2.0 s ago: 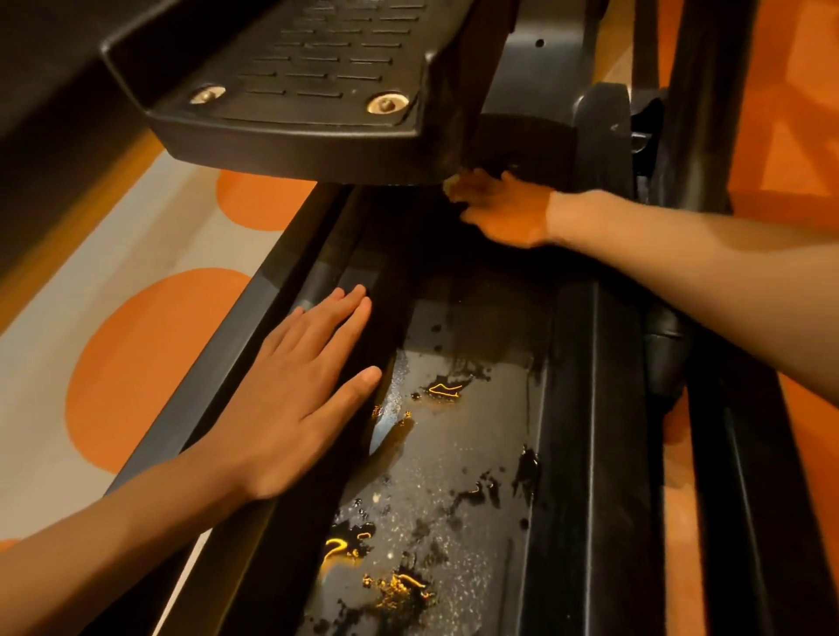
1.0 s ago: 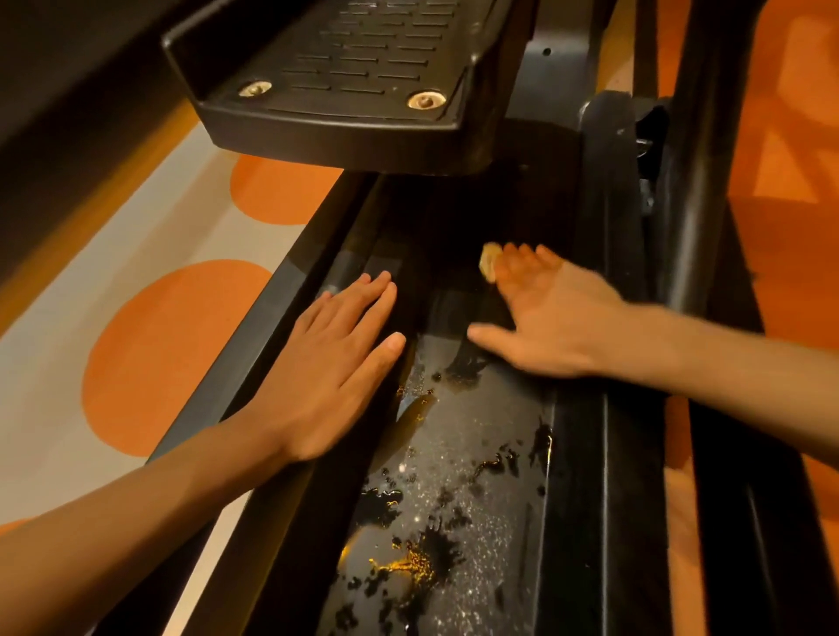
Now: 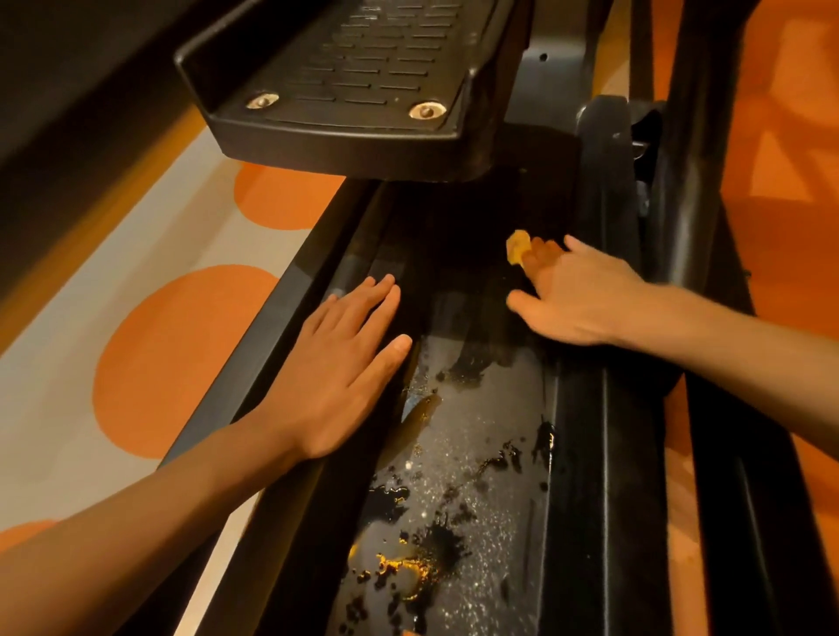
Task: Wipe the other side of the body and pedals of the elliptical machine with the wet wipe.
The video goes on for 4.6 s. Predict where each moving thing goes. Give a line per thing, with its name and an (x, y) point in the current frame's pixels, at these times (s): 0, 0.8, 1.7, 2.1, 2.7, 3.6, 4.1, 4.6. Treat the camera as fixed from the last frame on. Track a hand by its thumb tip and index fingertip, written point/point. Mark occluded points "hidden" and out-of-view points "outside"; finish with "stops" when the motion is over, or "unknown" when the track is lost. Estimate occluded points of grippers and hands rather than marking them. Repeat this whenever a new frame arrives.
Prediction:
crumpled white wet wipe: (519, 247) (515, 262) (480, 309) (524, 221) (516, 248) (470, 305) (508, 237) (526, 243)
right hand: (508, 291)/(525, 242) (509, 308)/(522, 254) (455, 390)/(488, 294) (482, 267)/(536, 251) (511, 288)/(518, 240) (447, 371)/(474, 289) (481, 287)/(519, 241) (472, 289)/(554, 337)

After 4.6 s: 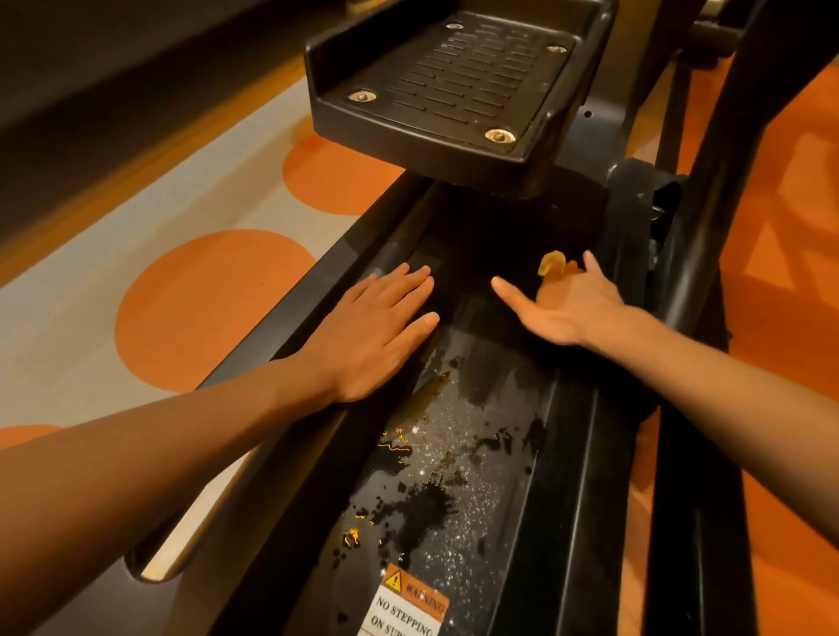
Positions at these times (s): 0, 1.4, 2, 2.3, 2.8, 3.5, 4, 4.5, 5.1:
crumpled white wet wipe: (552, 265) (427, 353) (420, 366) (484, 300) (429, 388) (394, 410) (495, 326) (548, 285) (541, 315)
left hand: (430, 314)/(433, 273) (419, 304)/(428, 273) (416, 302)/(426, 274) (425, 308)/(429, 274) (413, 365)/(415, 301) (375, 424)/(384, 349) (384, 438)/(384, 348) stops
right hand: (498, 294)/(557, 352) (402, 426)/(427, 348) (384, 445)/(417, 359) (464, 346)/(482, 292) (430, 478)/(436, 375) (371, 531)/(391, 394) (453, 395)/(498, 321) (495, 332)/(557, 311) (474, 371)/(551, 366)

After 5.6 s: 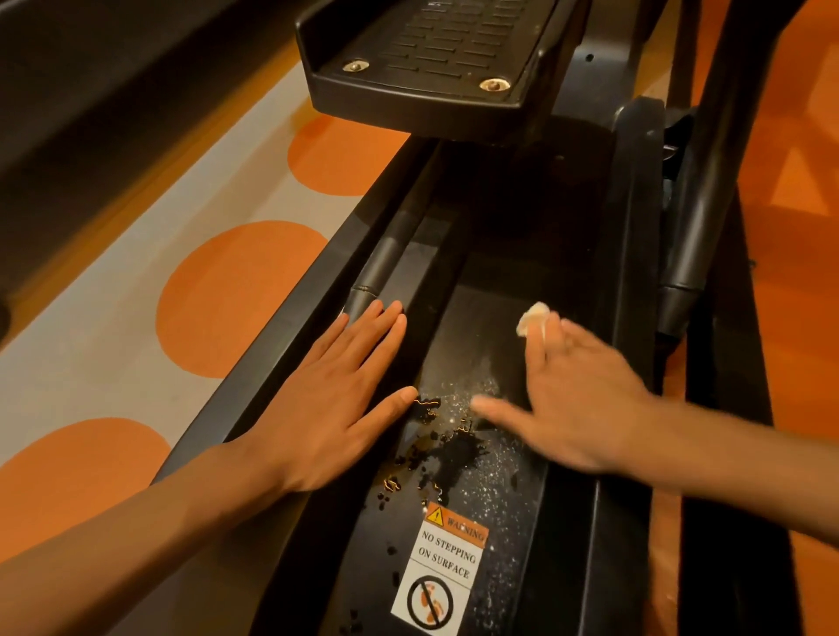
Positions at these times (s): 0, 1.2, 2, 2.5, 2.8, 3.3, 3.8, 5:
crumpled white wet wipe: (534, 319) (514, 403) (454, 402) (482, 307) (381, 516) (394, 439) (419, 397) (443, 419)
left hand: (411, 385)/(406, 311) (406, 382)/(403, 313) (406, 385)/(402, 314) (401, 378)/(402, 315) (392, 368)/(401, 315) (390, 367)/(400, 316) (388, 366)/(398, 314) (396, 372)/(400, 314)
right hand: (469, 395)/(530, 313) (452, 515)/(510, 400) (430, 552)/(450, 400) (449, 391)/(483, 301) outside/(380, 490) (365, 623)/(391, 427) (378, 560)/(428, 389) (426, 557)/(441, 397)

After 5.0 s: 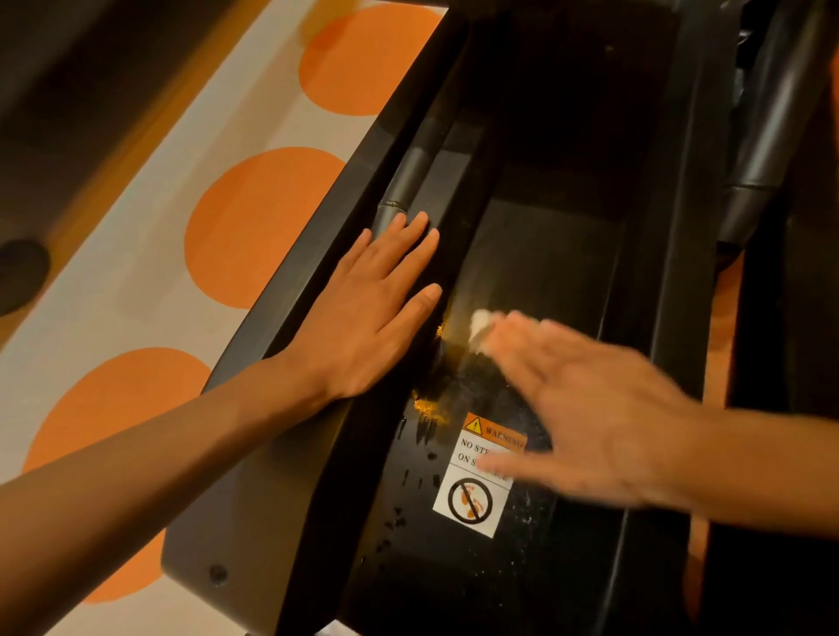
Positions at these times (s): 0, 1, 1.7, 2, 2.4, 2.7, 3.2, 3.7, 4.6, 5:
crumpled white wet wipe: (482, 329) (537, 344) (562, 279) (508, 445) (484, 382) (531, 318) (432, 308) (442, 357) (483, 370) (512, 400)
left hand: (432, 283)/(432, 227) (434, 291)/(429, 224) (411, 383)/(402, 282) (401, 407)/(391, 306) (393, 401)/(396, 306) (398, 415)/(391, 313) (387, 394)/(375, 304) stops
right hand: (470, 456)/(479, 310) (459, 502)/(554, 371) (489, 382)/(582, 294) (435, 588)/(528, 461) (398, 446)/(496, 390) (463, 364)/(551, 323) (404, 372)/(437, 312) (418, 427)/(453, 361) (481, 426)/(485, 346) (462, 482)/(525, 398)

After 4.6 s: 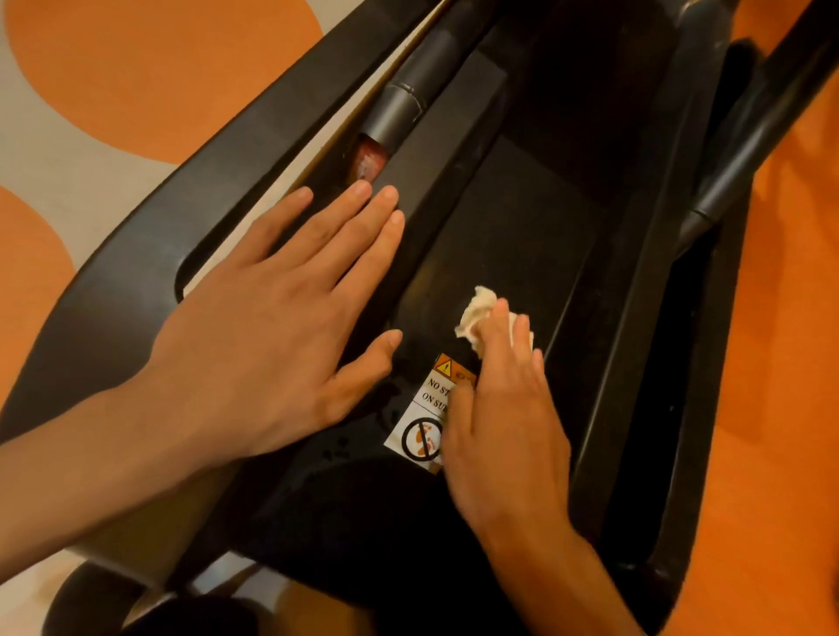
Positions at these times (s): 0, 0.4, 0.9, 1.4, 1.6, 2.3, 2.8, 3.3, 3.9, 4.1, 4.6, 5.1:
crumpled white wet wipe: (480, 316) (497, 352) (486, 398) (539, 358) (609, 233) (481, 410) (515, 359) (499, 390) (329, 431) (425, 279) (466, 469) (505, 406)
left hand: (394, 323)/(387, 210) (396, 324)/(386, 210) (400, 327)/(393, 213) (396, 331)/(393, 215) (398, 331)/(393, 216) (412, 339)/(396, 211) (393, 351)/(397, 218) (392, 350)/(398, 221) (360, 355)/(379, 237) (360, 354)/(379, 236) (356, 355)/(374, 235) (354, 362)/(372, 240)
right hand: (462, 372)/(489, 292) (430, 423)/(506, 352) (387, 478)/(469, 418) (481, 443)/(541, 373) (580, 275)/(627, 233) (455, 571)/(488, 415) (422, 414)/(508, 371) (404, 439)/(494, 398) (289, 525)/(334, 434) (383, 350)/(428, 281) (344, 494)/(467, 467) (407, 434)/(512, 403)

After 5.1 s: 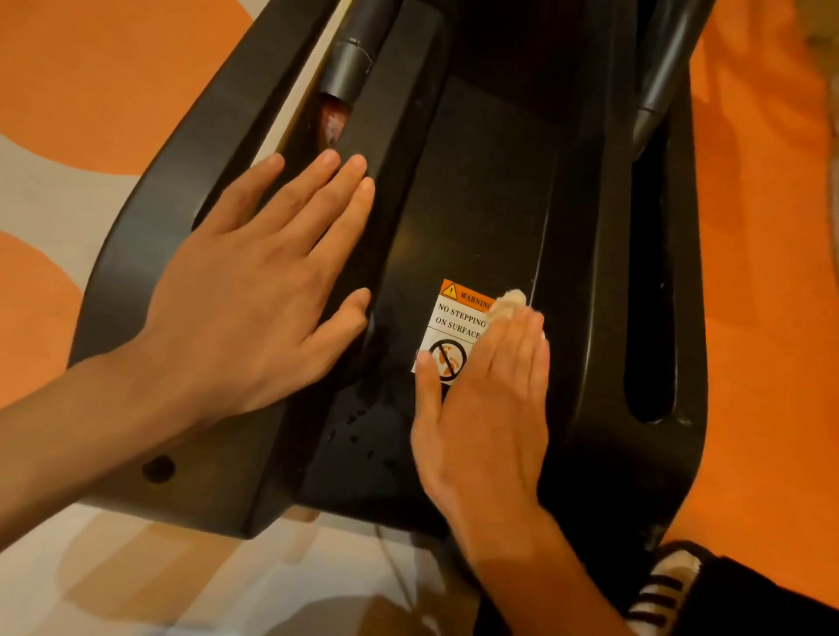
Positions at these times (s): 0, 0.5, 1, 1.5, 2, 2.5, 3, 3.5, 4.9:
crumpled white wet wipe: (509, 306) (509, 302) (505, 320) (492, 254) (406, 210) (438, 406) (451, 411) (409, 297) (458, 389)
left hand: (365, 280)/(354, 171) (368, 279)/(357, 170) (371, 276)/(355, 169) (376, 275)/(358, 169) (371, 273)/(361, 171) (365, 275)/(358, 170) (362, 281)/(355, 168) (352, 304)/(351, 189) (352, 307)/(352, 192)
right hand: (427, 349)/(515, 307) (430, 351)/(516, 310) (430, 362)/(514, 329) (419, 301)/(501, 258) (373, 278)/(412, 217) (373, 475)/(435, 413) (363, 462)/(443, 416) (378, 368)/(414, 304) (371, 464)/(461, 394)

